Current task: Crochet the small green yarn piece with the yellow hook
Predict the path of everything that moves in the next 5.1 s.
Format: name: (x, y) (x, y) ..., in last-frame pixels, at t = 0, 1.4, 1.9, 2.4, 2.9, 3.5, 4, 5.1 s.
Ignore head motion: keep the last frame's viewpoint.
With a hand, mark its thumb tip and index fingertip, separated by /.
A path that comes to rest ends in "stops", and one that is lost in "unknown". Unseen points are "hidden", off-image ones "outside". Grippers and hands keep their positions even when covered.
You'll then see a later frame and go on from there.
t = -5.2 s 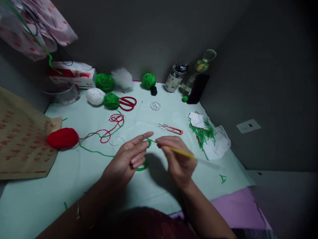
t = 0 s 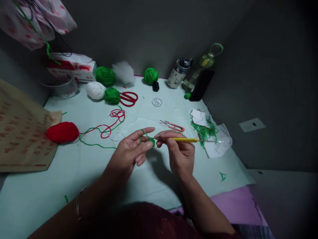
yellow-handled crochet hook: (184, 140) (162, 168) (172, 155) (182, 137) (184, 135) (184, 152) (187, 149) (181, 133)
right hand: (168, 138)/(162, 136) (154, 151)/(146, 146) (156, 146)/(149, 141) (167, 136)/(161, 134) (171, 136)/(164, 135) (165, 148)/(158, 142) (167, 144)/(160, 139) (171, 135)/(164, 135)

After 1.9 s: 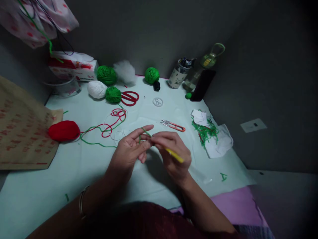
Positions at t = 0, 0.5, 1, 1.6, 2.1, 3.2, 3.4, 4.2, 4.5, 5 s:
yellow-handled crochet hook: (173, 154) (183, 137) (185, 134) (185, 152) (188, 149) (182, 133) (186, 136) (164, 169) (188, 139) (187, 143)
right hand: (157, 145)/(151, 140) (168, 135)/(162, 133) (172, 135)/(165, 134) (166, 148)/(159, 141) (168, 144)/(162, 139) (172, 134)/(165, 135) (172, 138)/(164, 138) (154, 151)/(146, 146) (173, 138)/(165, 136) (169, 140)/(164, 137)

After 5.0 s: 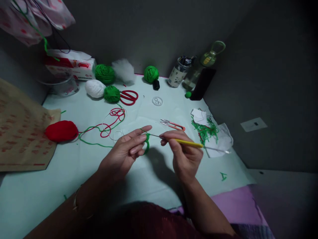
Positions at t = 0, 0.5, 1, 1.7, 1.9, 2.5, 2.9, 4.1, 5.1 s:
yellow-handled crochet hook: (187, 143) (183, 133) (181, 161) (181, 139) (182, 137) (182, 143) (185, 133) (180, 151) (187, 136)
right hand: (168, 140)/(164, 137) (172, 134)/(164, 135) (161, 150)/(153, 145) (165, 138)/(159, 135) (167, 138)/(160, 135) (167, 140)/(160, 137) (173, 134)/(166, 135) (163, 144)/(157, 138) (172, 137)/(165, 137)

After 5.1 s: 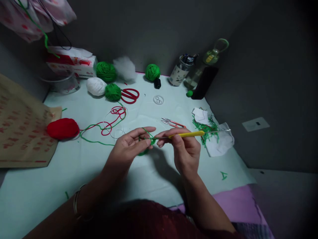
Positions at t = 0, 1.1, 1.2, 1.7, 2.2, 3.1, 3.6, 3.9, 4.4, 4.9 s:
yellow-handled crochet hook: (189, 134) (190, 149) (188, 154) (193, 143) (168, 164) (189, 133) (193, 140) (192, 138) (192, 134) (193, 153)
left hand: (153, 139)/(155, 129) (156, 139)/(151, 123) (157, 141)/(150, 123) (151, 137)/(153, 124) (156, 140)/(156, 127) (153, 140)/(155, 129) (154, 140)/(155, 130) (155, 141)/(153, 124) (154, 139)/(155, 128) (155, 140)/(154, 128)
right hand: (174, 135)/(167, 135) (171, 145)/(165, 139) (164, 148)/(159, 140) (177, 140)/(170, 138) (157, 148)/(151, 140) (177, 133)/(169, 134) (176, 140)/(169, 138) (176, 137)/(169, 136) (178, 135)/(171, 135) (170, 149)/(164, 142)

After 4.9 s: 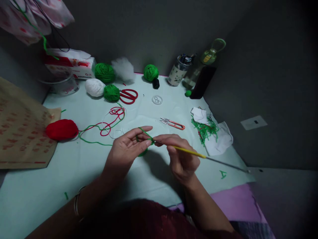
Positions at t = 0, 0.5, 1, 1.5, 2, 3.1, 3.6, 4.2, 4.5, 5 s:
yellow-handled crochet hook: (189, 151) (190, 146) (168, 160) (183, 141) (180, 131) (175, 147) (177, 138) (179, 139) (179, 136) (183, 133)
left hand: (153, 139)/(152, 128) (149, 137)/(151, 126) (151, 137)/(154, 127) (151, 137)/(152, 125) (151, 139)/(156, 130) (155, 142)/(154, 130) (153, 140)/(152, 127) (155, 142)/(155, 134) (154, 141)/(151, 128) (150, 138)/(150, 129)
right hand: (167, 148)/(160, 141) (171, 142)/(164, 138) (155, 147)/(150, 139) (166, 139)/(160, 137) (171, 131)/(166, 133) (155, 143)/(151, 139) (163, 136)/(158, 137) (161, 137)/(156, 136) (163, 135)/(158, 132) (168, 135)/(162, 136)

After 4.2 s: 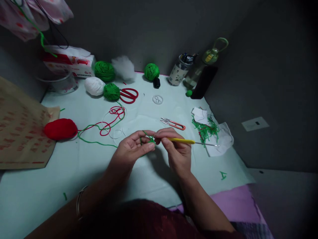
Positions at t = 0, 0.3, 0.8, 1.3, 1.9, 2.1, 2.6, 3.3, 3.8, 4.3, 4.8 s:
yellow-handled crochet hook: (181, 141) (181, 137) (184, 134) (184, 159) (179, 167) (170, 173) (180, 151) (184, 139) (182, 142) (181, 138) (194, 140)
left hand: (156, 143)/(156, 134) (154, 142)/(151, 129) (151, 139)/(151, 130) (152, 140)/(150, 130) (150, 140)/(149, 127) (149, 139)/(147, 126) (151, 141)/(148, 125) (152, 144)/(153, 128) (155, 143)/(154, 124) (155, 142)/(155, 125) (151, 137)/(152, 125)
right hand: (162, 138)/(157, 137) (164, 136)/(159, 133) (169, 136)/(163, 137) (161, 149)/(153, 146) (158, 150)/(150, 149) (155, 150)/(147, 148) (160, 145)/(151, 142) (165, 140)/(159, 140) (164, 142)/(159, 140) (165, 137)/(160, 137) (172, 138)/(164, 137)

